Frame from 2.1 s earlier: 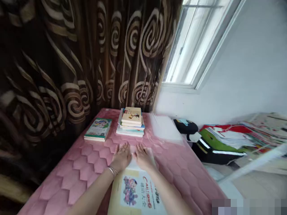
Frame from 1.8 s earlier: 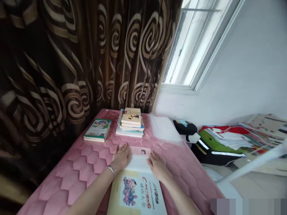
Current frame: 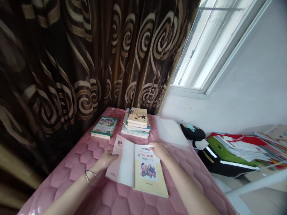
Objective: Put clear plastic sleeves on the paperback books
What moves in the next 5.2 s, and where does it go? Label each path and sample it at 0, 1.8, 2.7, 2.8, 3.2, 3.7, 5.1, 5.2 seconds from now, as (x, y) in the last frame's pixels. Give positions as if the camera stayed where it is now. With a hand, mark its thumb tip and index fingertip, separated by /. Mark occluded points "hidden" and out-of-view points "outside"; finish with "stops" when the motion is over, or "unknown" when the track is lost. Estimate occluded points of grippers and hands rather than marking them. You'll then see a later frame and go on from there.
pink paperback book: (138, 166) (144, 167) (143, 164) (144, 164) (145, 166) (144, 167) (137, 164) (137, 164)
clear plastic book sleeve: (121, 160) (135, 157) (143, 161) (143, 162) (145, 165) (144, 166) (137, 163) (137, 163)
left hand: (120, 157)/(120, 158) (140, 159)/(139, 147) (145, 160)/(141, 149) (147, 161)/(142, 150) (144, 162)/(142, 154) (131, 160)/(135, 154) (124, 160)/(131, 150) (124, 159)/(130, 150)

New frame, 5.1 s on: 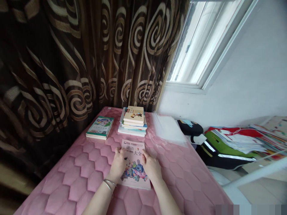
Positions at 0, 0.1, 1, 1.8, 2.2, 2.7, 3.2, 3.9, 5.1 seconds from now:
left hand: (120, 161)/(127, 150) (120, 159)/(126, 150) (139, 155)/(137, 145) (137, 152)/(136, 143) (131, 157)/(132, 147) (141, 175)/(141, 160) (144, 176)/(141, 160) (141, 175)/(141, 168) (137, 178)/(139, 171)
right hand: (144, 155)/(142, 150) (144, 156)/(142, 150) (144, 156)/(142, 150) (145, 156)/(142, 150) (145, 156)/(143, 150) (140, 154)/(142, 147) (140, 139)/(144, 138) (134, 145)/(138, 137) (123, 153)/(119, 146)

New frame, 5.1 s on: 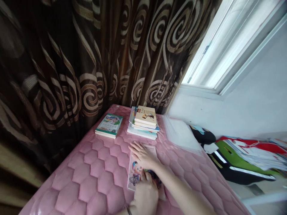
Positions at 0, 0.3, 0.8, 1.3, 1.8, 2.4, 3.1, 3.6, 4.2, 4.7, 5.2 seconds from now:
pink paperback book: (145, 168) (145, 168) (144, 168) (145, 168) (144, 167) (144, 167) (145, 167) (145, 167) (146, 167) (155, 157) (145, 164)
clear plastic book sleeve: (145, 168) (145, 166) (144, 166) (145, 167) (144, 166) (144, 167) (145, 166) (145, 166) (146, 167) (155, 157) (145, 165)
left hand: (150, 183)/(150, 176) (147, 184)/(149, 174) (159, 190)/(151, 176) (152, 178)/(149, 176) (139, 164)/(141, 155) (145, 171)/(147, 161) (136, 174)/(141, 161) (137, 174)/(141, 161) (138, 174)/(140, 160) (136, 167)/(137, 156) (120, 151)/(124, 147)
right hand: (133, 154)/(129, 146) (145, 151)/(145, 143) (145, 150)/(147, 144) (145, 151)/(147, 145) (143, 164)/(142, 154) (151, 174)/(149, 161) (148, 172)/(149, 160) (153, 175)/(156, 163) (156, 166)/(152, 164) (162, 156)/(161, 153) (153, 180)/(147, 177)

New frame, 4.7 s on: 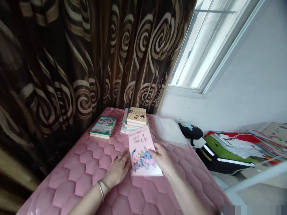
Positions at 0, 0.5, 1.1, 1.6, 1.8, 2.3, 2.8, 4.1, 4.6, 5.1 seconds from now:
pink paperback book: (143, 152) (137, 160) (137, 166) (137, 168) (137, 168) (139, 170) (139, 170) (137, 168) stops
clear plastic book sleeve: (143, 152) (137, 160) (137, 166) (137, 168) (137, 167) (137, 142) (136, 142) (138, 142) stops
left hand: (128, 162)/(129, 153) (113, 150)/(118, 146) (122, 152)/(126, 150) (122, 154)/(126, 151) (122, 153)/(126, 151) (119, 148)/(122, 146) (121, 152)/(124, 149) (121, 153)/(123, 148) (132, 190)/(139, 160) (131, 186)/(139, 161)
right hand: (148, 150)/(148, 148) (144, 173)/(138, 171) (146, 184)/(136, 173) (146, 187)/(137, 177) (145, 183)/(137, 179) (149, 138)/(147, 139) (144, 130)/(144, 130) (139, 190)/(132, 166) (142, 190)/(135, 167) (146, 187)/(135, 170)

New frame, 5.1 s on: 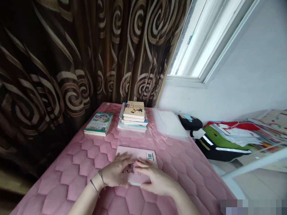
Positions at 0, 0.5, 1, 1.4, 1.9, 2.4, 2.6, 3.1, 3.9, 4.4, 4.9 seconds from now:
left hand: (128, 187)/(136, 159) (125, 186)/(136, 162) (126, 171)/(129, 167) (121, 148)/(120, 151) (119, 146)/(118, 145) (123, 134)/(120, 134) (125, 135)/(123, 136) (123, 142)/(122, 135) stops
right hand: (144, 187)/(133, 169) (146, 186)/(133, 173) (145, 171)/(140, 174) (148, 156)/(144, 151) (129, 165)/(126, 152) (129, 166)/(125, 155) (129, 165)/(126, 154) (129, 165)/(126, 154) (131, 162)/(127, 153) (151, 147)/(156, 140) (150, 148)/(156, 141)

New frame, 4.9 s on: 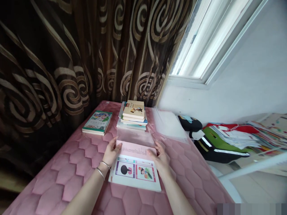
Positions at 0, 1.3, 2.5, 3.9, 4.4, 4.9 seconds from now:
right hand: (148, 149)/(155, 141) (149, 149)/(151, 144) (149, 149)/(150, 148) stops

